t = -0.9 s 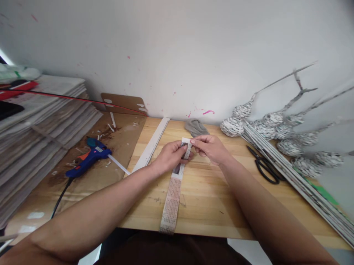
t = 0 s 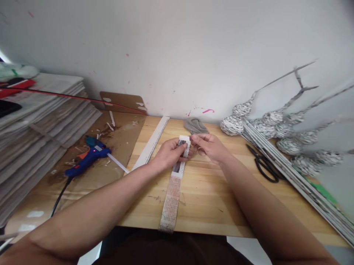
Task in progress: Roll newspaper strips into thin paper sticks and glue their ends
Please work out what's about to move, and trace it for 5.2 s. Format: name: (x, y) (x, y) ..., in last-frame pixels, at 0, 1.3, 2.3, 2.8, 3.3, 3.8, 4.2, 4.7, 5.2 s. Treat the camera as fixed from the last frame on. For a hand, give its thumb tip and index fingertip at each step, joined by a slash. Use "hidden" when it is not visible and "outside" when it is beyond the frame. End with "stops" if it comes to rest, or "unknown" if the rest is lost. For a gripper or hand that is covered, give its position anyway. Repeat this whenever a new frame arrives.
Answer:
left hand: (191, 144)/(190, 148) (193, 147)/(192, 152) (194, 151)/(196, 156) (197, 154)/(201, 158) (199, 156)/(200, 159) (198, 155)/(200, 158) (196, 158)/(198, 160) (198, 156)/(199, 159) (199, 158)/(201, 159)
right hand: (191, 137)/(190, 143) (186, 140)/(189, 144) stops

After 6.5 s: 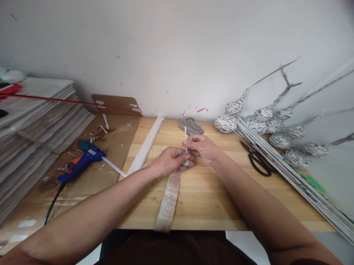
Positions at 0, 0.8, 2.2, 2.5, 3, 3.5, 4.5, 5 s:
newspaper strip / thin paper stick: (174, 183) (173, 182) (173, 181) (172, 177) (172, 171) stops
left hand: (194, 156)/(196, 159) (194, 157)/(195, 161) (194, 157)/(194, 162) (190, 148)/(191, 152) (180, 136)/(182, 138) (180, 138)/(182, 139) (179, 137)/(182, 137) (174, 135)/(179, 135)
right hand: (184, 142)/(189, 146) (185, 140)/(190, 146) (185, 141)/(185, 146) (186, 138)/(184, 143) (178, 143)/(183, 146) (178, 144)/(178, 147) (178, 141)/(180, 146) (176, 143)/(179, 148)

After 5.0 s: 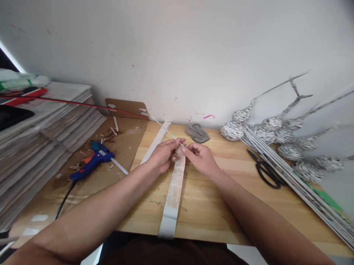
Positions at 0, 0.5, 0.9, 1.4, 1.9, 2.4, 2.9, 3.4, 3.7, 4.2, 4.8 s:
newspaper strip / thin paper stick: (178, 175) (178, 175) (176, 175) (179, 181) (180, 183) (181, 182) (181, 184) (181, 183) (180, 182) (180, 183) (178, 180)
left hand: (181, 141)/(185, 141) (181, 140)/(186, 141) (182, 142)/(185, 143) (197, 159)/(198, 161) (200, 168)/(201, 168) (201, 171)/(202, 170) (202, 169)/(203, 171) (202, 165)/(202, 169) (201, 163)/(201, 166) (201, 162)/(202, 166) (198, 157)/(199, 162)
right hand: (183, 149)/(185, 154) (185, 147)/(185, 150) (187, 148)/(188, 151) (190, 148)/(185, 151) (190, 149)/(189, 153) (191, 149)/(197, 154) (191, 149)/(198, 153) (190, 150)/(192, 153) (190, 149)/(194, 153) (195, 139)/(193, 143) (198, 129)/(204, 131)

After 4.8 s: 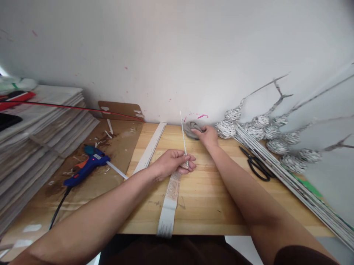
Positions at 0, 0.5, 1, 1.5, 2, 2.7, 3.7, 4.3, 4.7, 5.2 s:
newspaper strip / thin paper stick: (175, 179) (176, 182) (177, 184) (177, 184) (177, 185) (177, 186) (178, 187) (180, 186) (191, 179) (191, 179)
left hand: (194, 156)/(195, 160) (197, 162)/(198, 166) (199, 166)/(200, 169) (199, 166)/(200, 170) (200, 168)/(200, 172) (199, 170)/(199, 173) (200, 171)/(199, 176) (200, 171)/(200, 175) (202, 173)/(202, 178) (202, 173)/(203, 178)
right hand: (193, 129)/(198, 131) (187, 150)/(181, 153) (188, 151)/(193, 157) (189, 152)/(189, 157) (192, 151)/(194, 154) (192, 152)/(196, 155) (193, 150)/(195, 154) (191, 155)/(192, 158) (194, 153)/(192, 157) (195, 152)/(191, 156)

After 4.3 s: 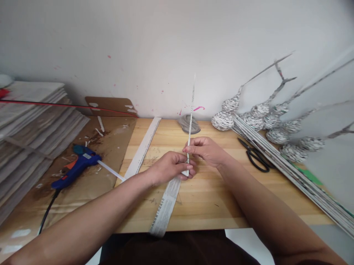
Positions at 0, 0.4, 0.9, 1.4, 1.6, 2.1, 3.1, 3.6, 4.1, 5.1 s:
newspaper strip / thin paper stick: (175, 183) (186, 174) (186, 174) (188, 175) (188, 175) (188, 174) (187, 173) (190, 162) stops

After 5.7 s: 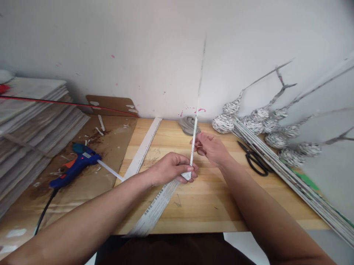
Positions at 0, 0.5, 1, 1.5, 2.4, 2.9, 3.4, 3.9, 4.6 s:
newspaper strip / thin paper stick: (192, 157) (188, 150) (186, 149) (188, 152) (191, 151) (195, 149) (193, 141) (195, 136) (195, 133)
left hand: (197, 168)/(199, 171) (194, 161)/(195, 164) (192, 159)/(194, 161) (193, 163)/(194, 166) (195, 167)/(196, 171) (195, 170)/(196, 174) (195, 168)/(196, 172) stops
right hand: (197, 136)/(194, 144) (190, 128)/(191, 128) (188, 136)/(179, 138) (184, 145)/(186, 148) (192, 135)/(189, 138) (199, 128)/(196, 134) (189, 145)/(190, 149) (189, 149)/(192, 150) (188, 149)/(192, 151)

